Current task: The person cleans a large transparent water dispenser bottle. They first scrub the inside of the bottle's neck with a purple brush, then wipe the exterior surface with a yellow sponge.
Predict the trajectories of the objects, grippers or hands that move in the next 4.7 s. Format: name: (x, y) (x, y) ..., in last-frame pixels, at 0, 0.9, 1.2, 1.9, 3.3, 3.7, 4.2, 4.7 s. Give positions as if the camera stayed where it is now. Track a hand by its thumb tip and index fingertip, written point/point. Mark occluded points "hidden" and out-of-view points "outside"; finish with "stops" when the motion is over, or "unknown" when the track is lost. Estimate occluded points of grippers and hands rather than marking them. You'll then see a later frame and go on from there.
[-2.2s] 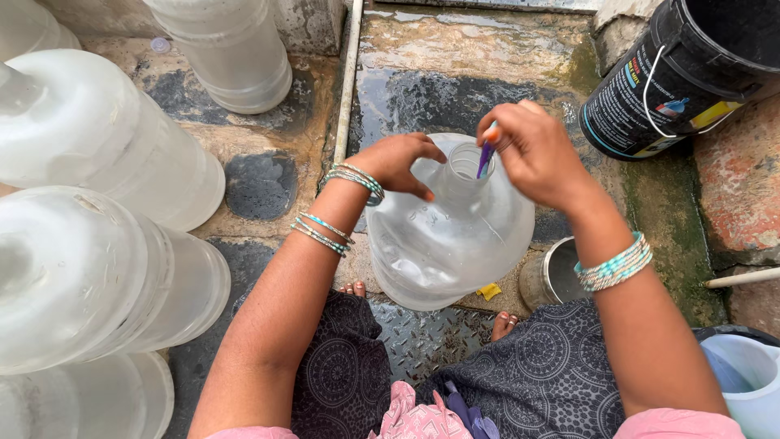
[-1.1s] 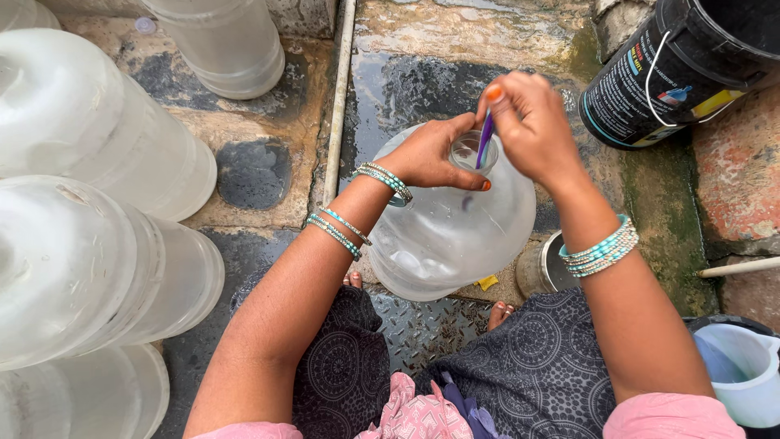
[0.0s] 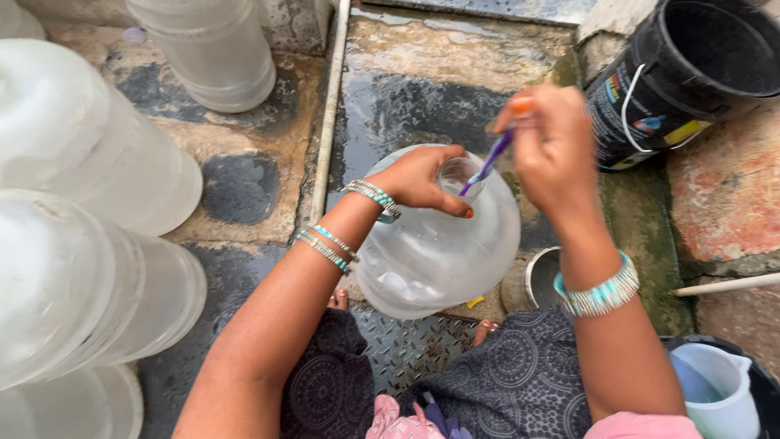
purple toothbrush: (491, 159) (480, 171) (476, 176) (462, 160) (467, 158) (501, 132) (505, 125) (497, 123)
left hand: (465, 215)/(465, 172) (455, 209)/(459, 171) (471, 208)/(469, 149) (465, 199)/(468, 161) stops
right hand: (518, 110)/(509, 128) (458, 154)/(457, 151) (483, 143)/(485, 143) (471, 112)/(465, 122) (468, 108)/(462, 122) (528, 85)/(512, 104) (538, 80)/(517, 93) (528, 63)/(514, 98)

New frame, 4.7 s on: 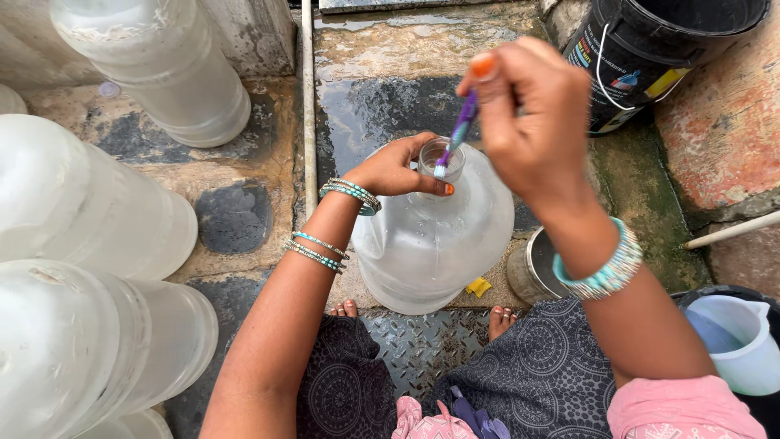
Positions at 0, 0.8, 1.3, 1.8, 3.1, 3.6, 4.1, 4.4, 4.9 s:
purple toothbrush: (462, 124) (444, 156) (439, 163) (443, 168) (467, 125) (456, 132) (451, 149) (460, 144) (467, 142)
right hand: (480, 61)/(475, 97) (432, 109)/(428, 124) (424, 124)/(417, 128) (426, 129)/(424, 133) (492, 69)/(476, 87) (471, 81)/(454, 86) (455, 98)/(441, 109) (479, 94)/(464, 111) (501, 85)/(479, 102)

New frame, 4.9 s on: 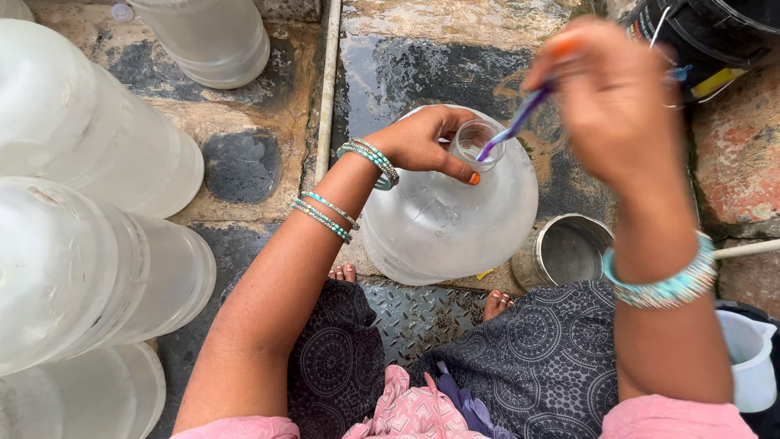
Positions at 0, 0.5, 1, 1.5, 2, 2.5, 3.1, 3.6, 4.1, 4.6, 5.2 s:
large transparent water bottle: (450, 196) (452, 199) (453, 195) (455, 192) (455, 192) (453, 192) (456, 195) (464, 192) (460, 193) (476, 196) (452, 193)
purple toothbrush: (519, 118) (529, 118) (536, 124) (531, 131) (533, 126) (499, 135) (467, 143) (498, 124) (501, 128) (484, 129) (510, 124)
left hand: (470, 183)/(487, 142) (473, 188)/(487, 149) (475, 180)/(492, 139) (475, 181)/(493, 139) (474, 179)/(491, 139) (473, 181)/(490, 140) (474, 182)/(471, 147) (494, 179)/(500, 131) (501, 181)/(499, 127) (509, 197)/(519, 139) (499, 172)/(497, 118)
right hand: (571, 57)/(540, 74) (577, 57)/(559, 91) (586, 80)/(565, 95) (558, 94)/(551, 118) (576, 80)/(558, 99) (511, 107)/(508, 119) (483, 132)/(476, 126) (527, 57)/(509, 92) (542, 90)/(527, 98) (483, 131)/(492, 127) (558, 74)/(532, 96)

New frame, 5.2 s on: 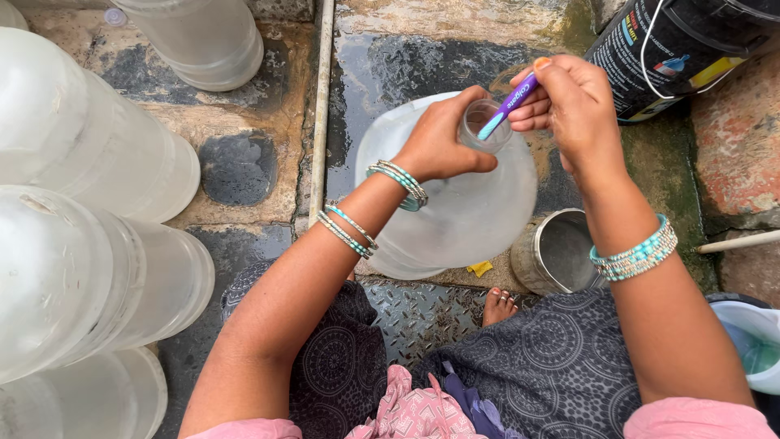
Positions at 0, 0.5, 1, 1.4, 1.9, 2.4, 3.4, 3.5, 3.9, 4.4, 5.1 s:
large transparent water bottle: (446, 187) (436, 184) (441, 181) (430, 182) (427, 175) (433, 172) (432, 166) (433, 167) (431, 168) (430, 154) (432, 152)
purple toothbrush: (501, 115) (494, 140) (495, 136) (512, 104) (498, 110) (498, 119) (455, 99) (456, 100) (456, 105) (448, 95) (443, 95)
left hand: (492, 163)/(488, 109) (474, 193)/(504, 122) (484, 193)/(511, 135) (482, 181)/(487, 115) (478, 180)/(498, 111) (477, 176)/(498, 110) (483, 110)/(493, 128) (484, 111)/(495, 126) (482, 115)/(490, 131) (477, 106)/(496, 105) (474, 108)/(494, 103)
right hand: (547, 62)/(522, 86) (517, 77)/(499, 106) (497, 82)/(491, 107) (557, 42)/(534, 58) (534, 54)/(512, 70) (536, 54)/(519, 73) (502, 144)/(490, 146) (499, 158)/(482, 156) (566, 120)/(548, 112) (647, 150)/(627, 153) (536, 152)/(533, 155)

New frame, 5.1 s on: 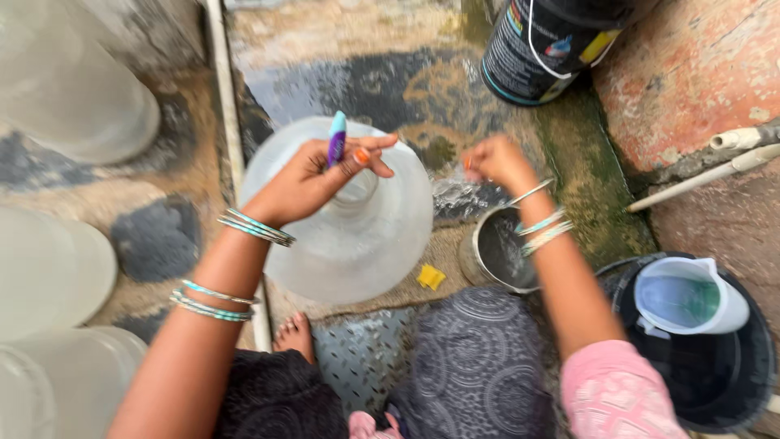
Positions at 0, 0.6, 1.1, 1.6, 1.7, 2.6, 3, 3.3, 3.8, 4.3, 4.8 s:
large transparent water bottle: (338, 210) (338, 242) (362, 253) (363, 230) (362, 222) (361, 212) (361, 210) (355, 211) (366, 199) (354, 198) (367, 213)
purple toothbrush: (335, 149) (353, 158) (379, 178) (399, 186) (429, 170) (388, 185) (374, 203) (412, 202) (423, 169) (390, 151) (383, 217)
left hand: (368, 159)/(393, 145) (379, 173)/(398, 183) (405, 192)/(414, 181) (407, 233)/(421, 173) (404, 228)/(412, 178) (397, 225)/(409, 179) (394, 224)/(396, 183) (390, 227)/(407, 182) (413, 208)/(395, 145) (378, 205)/(370, 130) (386, 240)/(382, 197)
right hand: (463, 162)/(461, 165) (466, 147)/(487, 139) (374, 168)/(368, 166) (409, 137)/(404, 149) (481, 107)/(453, 134) (387, 139)/(389, 148) (358, 173)/(370, 184) (456, 171)/(447, 184) (435, 114)/(434, 143) (430, 105)/(407, 124) (386, 212)/(383, 205)

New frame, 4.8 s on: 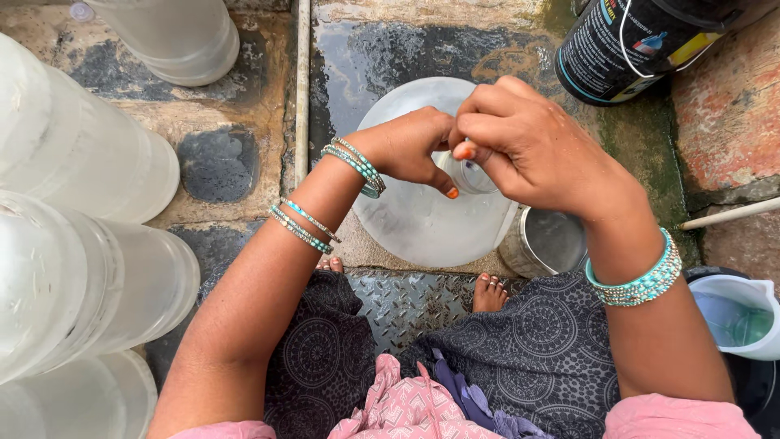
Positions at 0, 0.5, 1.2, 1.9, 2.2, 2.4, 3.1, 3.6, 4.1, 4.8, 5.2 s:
large transparent water bottle: (435, 172) (433, 165) (431, 168) (425, 164) (432, 164) (428, 163) (433, 159) (439, 159) (435, 159) (437, 163) (428, 157)
purple toothbrush: (468, 161) (478, 138) (480, 133) (546, 111) (479, 138) (529, 115) (512, 118) (517, 116) (529, 116) (485, 135) (483, 113)
left hand: (449, 200)/(452, 159) (456, 188)/(485, 119) (466, 184)/(478, 124) (464, 176)/(478, 115) (460, 174)/(471, 114) (456, 173)/(472, 115) (456, 171)/(471, 108) (459, 171)/(474, 106) (459, 177)/(477, 111) (467, 183)/(484, 117) (464, 166)/(480, 95)
right hand: (473, 156)/(470, 150) (506, 79)/(488, 108) (510, 78)/(492, 99) (636, 48)/(594, 83) (499, 86)/(488, 106) (612, 54)/(576, 81) (559, 67)/(536, 98) (566, 62)/(543, 91) (585, 58)/(554, 91) (498, 67)/(488, 91) (551, 55)/(517, 82)

